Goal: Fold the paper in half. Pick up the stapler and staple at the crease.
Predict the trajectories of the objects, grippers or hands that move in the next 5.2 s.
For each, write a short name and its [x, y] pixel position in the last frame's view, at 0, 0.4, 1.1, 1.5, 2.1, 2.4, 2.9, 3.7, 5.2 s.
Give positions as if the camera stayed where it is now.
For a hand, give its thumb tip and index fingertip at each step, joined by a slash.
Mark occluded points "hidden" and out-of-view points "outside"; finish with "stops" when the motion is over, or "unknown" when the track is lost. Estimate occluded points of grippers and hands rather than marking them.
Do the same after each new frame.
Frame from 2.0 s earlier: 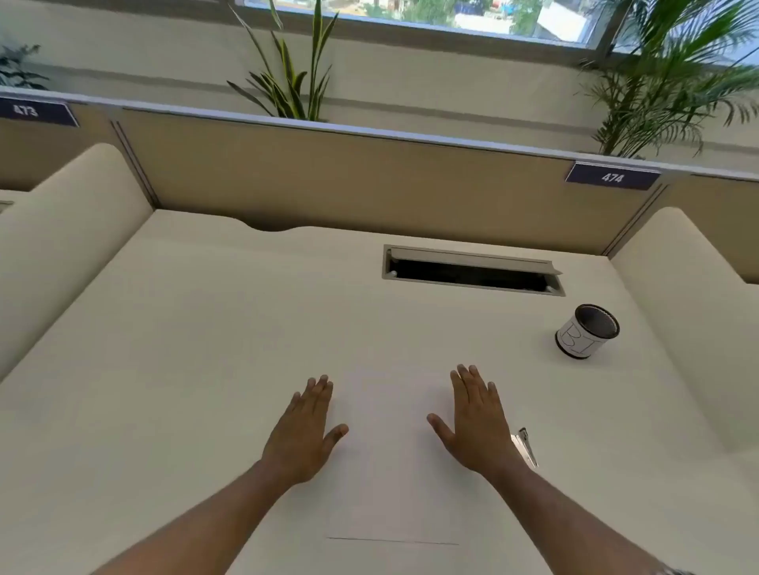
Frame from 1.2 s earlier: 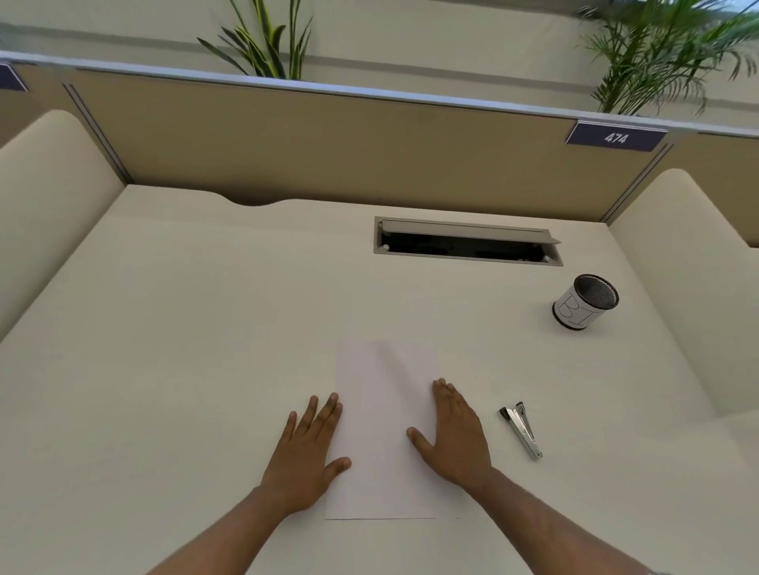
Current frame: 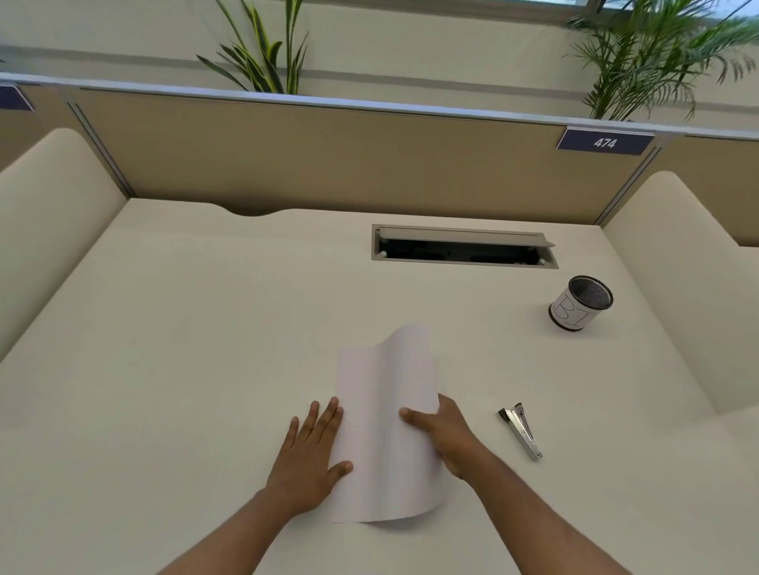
white paper sheets: [387, 427] [393, 412] [402, 348] [399, 349] [402, 357] [353, 395] [336, 446] [350, 455] [345, 459]
small silver stapler: [522, 432] [522, 432] [522, 432] [522, 432] [522, 432] [522, 432] [516, 418] [447, 397] [448, 406]
left hand: [348, 456]/[330, 403] [352, 391]/[352, 375] [355, 336]/[357, 317] [356, 346]/[353, 335] [353, 334]/[349, 332] [337, 338]/[335, 338] [343, 387]/[338, 386] [361, 396]/[357, 393] [352, 397]/[357, 397]
right hand: [398, 412]/[402, 399] [418, 411]/[420, 397] [437, 355]/[441, 348] [430, 368]/[436, 354] [425, 378]/[427, 374] [464, 383]/[465, 387] [502, 426]/[523, 417] [434, 406]/[437, 383] [424, 410]/[428, 389]

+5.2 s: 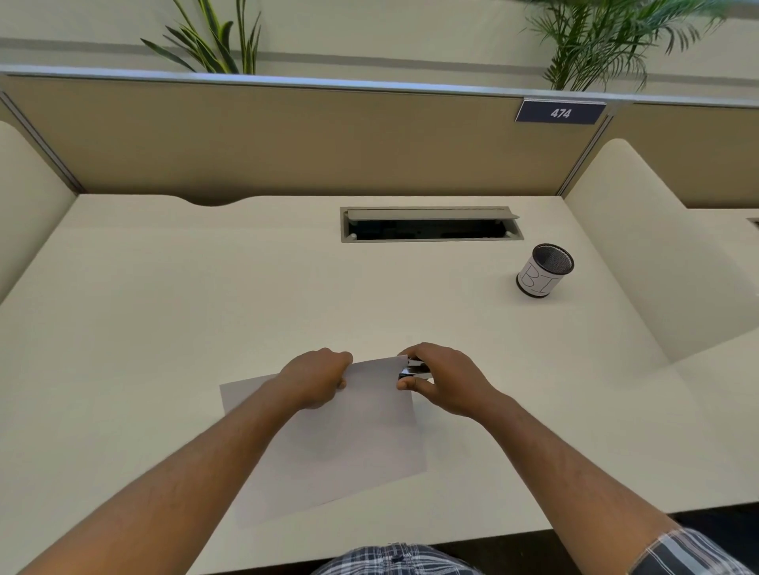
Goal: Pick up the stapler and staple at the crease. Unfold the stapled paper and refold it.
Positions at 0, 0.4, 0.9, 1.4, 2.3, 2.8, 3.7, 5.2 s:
white paper sheets: [325, 436] [325, 436] [324, 435] [322, 436] [326, 434] [347, 420] [360, 405] [370, 376]
small silver stapler: [415, 370] [414, 366] [414, 362] [411, 365] [456, 386] [462, 405] stops
left hand: [329, 376]/[334, 376] [331, 375]/[335, 375] [330, 373]/[334, 373] [328, 376]/[335, 375] [330, 374]/[329, 374] [341, 366]/[336, 368] [350, 302]/[352, 306] [359, 312]/[351, 295]
right hand: [399, 382]/[402, 362] [398, 376]/[401, 357] [399, 373]/[402, 361] [400, 374]/[404, 364] [453, 393]/[460, 378] [435, 362]/[434, 357] [395, 330]/[394, 323] [394, 310]/[393, 307]

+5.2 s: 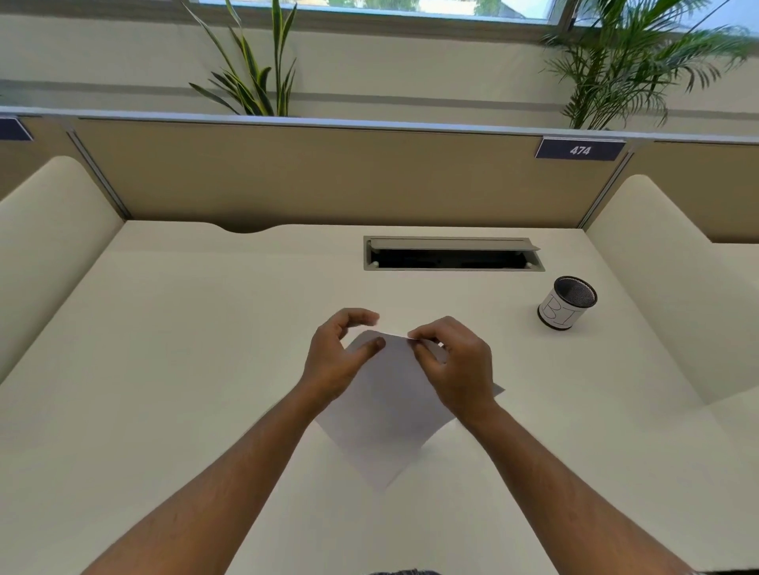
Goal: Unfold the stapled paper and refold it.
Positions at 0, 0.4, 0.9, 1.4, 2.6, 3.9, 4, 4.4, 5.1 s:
white paper sheets: [391, 403] [393, 379] [379, 375] [380, 386] [389, 404] [380, 404] [383, 401] [392, 398] [392, 406]
left hand: [382, 339]/[375, 322] [373, 329]/[382, 337] [380, 341]/[381, 341] [386, 348]/[388, 353] [387, 341]/[392, 338] [342, 370]/[342, 367] [332, 370]/[320, 364] [381, 378]/[377, 373] [364, 354]/[363, 371]
right hand: [416, 338]/[416, 335] [421, 333]/[416, 337] [414, 358]/[416, 363] [398, 357]/[397, 372] [410, 343]/[403, 345] [431, 388]/[425, 381] [436, 387]/[432, 380] [415, 383]/[416, 377] [386, 369]/[403, 372]

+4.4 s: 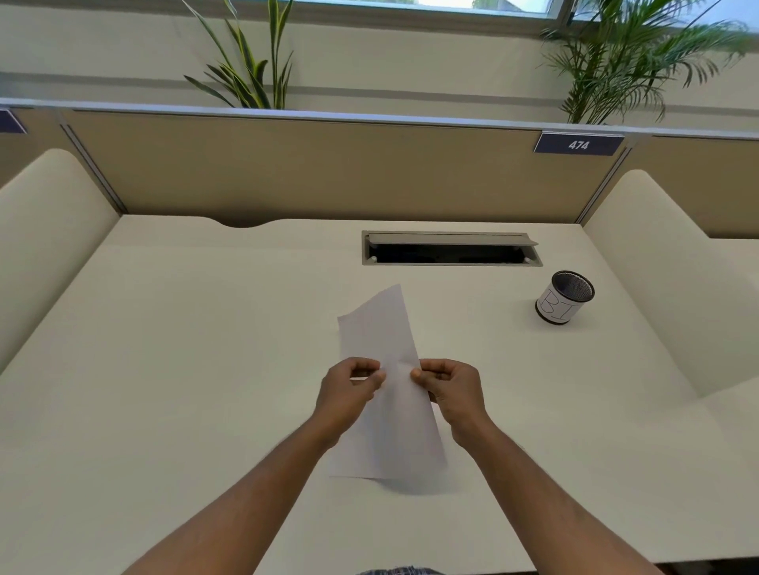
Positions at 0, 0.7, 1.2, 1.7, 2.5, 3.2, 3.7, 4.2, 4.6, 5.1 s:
white paper sheets: [391, 391] [391, 400] [375, 383] [375, 371] [377, 389] [374, 408] [381, 393] [378, 388] [383, 387] [389, 386]
left hand: [380, 372]/[376, 367] [363, 348]/[362, 365] [287, 341]/[288, 354] [257, 351]/[261, 362] [304, 347]/[317, 314] [362, 345]/[352, 346] [307, 335]/[305, 344] [294, 335]/[292, 344] [327, 332]/[300, 307] [367, 326]/[379, 326]
right hand: [414, 376]/[415, 370] [385, 363]/[402, 366] [450, 344]/[456, 346] [468, 341]/[471, 341] [407, 346]/[424, 339] [388, 354]/[392, 359] [452, 339]/[456, 344] [460, 338]/[463, 343] [424, 342]/[427, 352] [396, 337]/[398, 330]

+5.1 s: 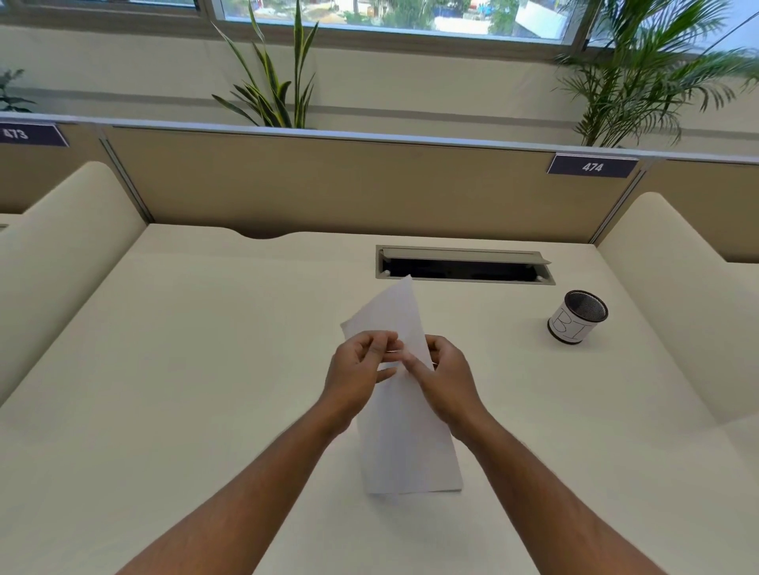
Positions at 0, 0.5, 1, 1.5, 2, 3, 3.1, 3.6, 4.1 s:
white paper sheets: [401, 397] [399, 380] [396, 351] [400, 363] [387, 367] [294, 322] [286, 314] [268, 301] [268, 297]
left hand: [380, 337]/[392, 337] [356, 364]/[360, 366] [346, 344]/[346, 330] [351, 366]/[354, 353] [337, 360]/[336, 359] [240, 318]/[247, 321] [235, 313]/[243, 317] [229, 292]/[230, 296] [225, 290]/[230, 294]
right hand: [409, 350]/[411, 342] [430, 360]/[426, 352] [432, 356]/[438, 343] [436, 382]/[433, 369] [429, 383]/[428, 379] [339, 321]/[339, 322] [330, 314]/[329, 316] [303, 301]/[304, 298] [307, 295]/[314, 294]

